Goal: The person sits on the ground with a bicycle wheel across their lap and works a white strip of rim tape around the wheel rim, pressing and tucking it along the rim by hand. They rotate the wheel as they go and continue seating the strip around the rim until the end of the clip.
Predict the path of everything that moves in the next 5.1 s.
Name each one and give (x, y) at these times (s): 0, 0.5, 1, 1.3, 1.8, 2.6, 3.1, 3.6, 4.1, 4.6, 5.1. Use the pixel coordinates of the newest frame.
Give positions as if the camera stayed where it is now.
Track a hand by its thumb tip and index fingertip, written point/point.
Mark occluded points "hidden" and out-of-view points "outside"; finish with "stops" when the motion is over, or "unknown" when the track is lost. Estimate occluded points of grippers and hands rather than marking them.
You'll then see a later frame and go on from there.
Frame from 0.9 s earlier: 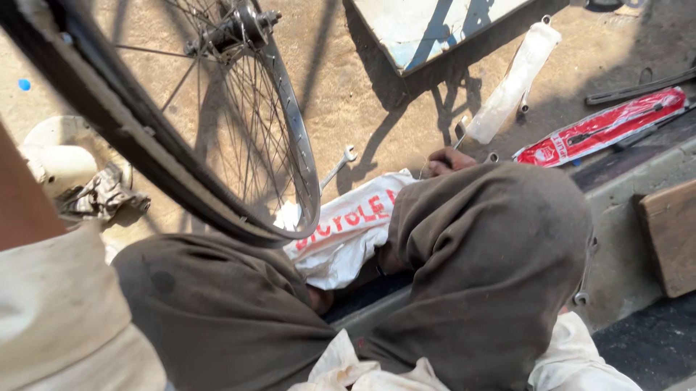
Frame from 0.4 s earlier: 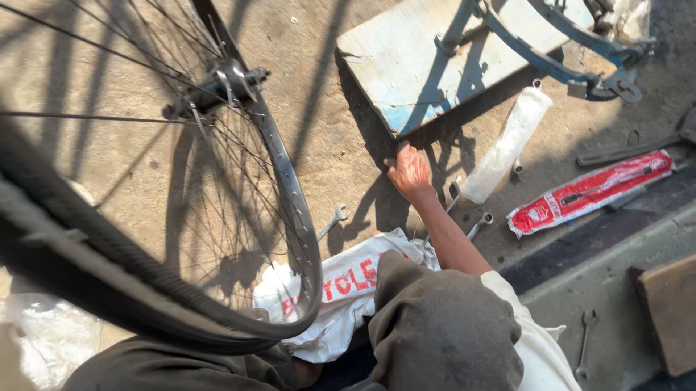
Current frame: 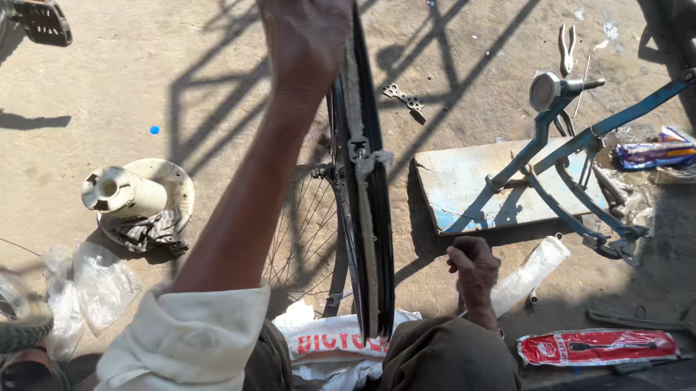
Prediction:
white rim tape strip: hidden (423, 236) (419, 236) (424, 240) (435, 238) (437, 257) (443, 255) (450, 262) (444, 267) (443, 276) (457, 257)
small metal rod tool: hidden (433, 232) (418, 231) (422, 231) (440, 224) hidden hidden hidden hidden hidden hidden
right hand: (452, 244)/(457, 238) (449, 234)/(467, 235) (427, 238)/(432, 243) (434, 239)/(438, 247) (458, 244)/(462, 229) (481, 269)/(444, 249) (462, 259)/(462, 256) (471, 256)/(453, 260) (466, 269)/(461, 271) (462, 282)/(453, 273) (624, 331)/(691, 192)

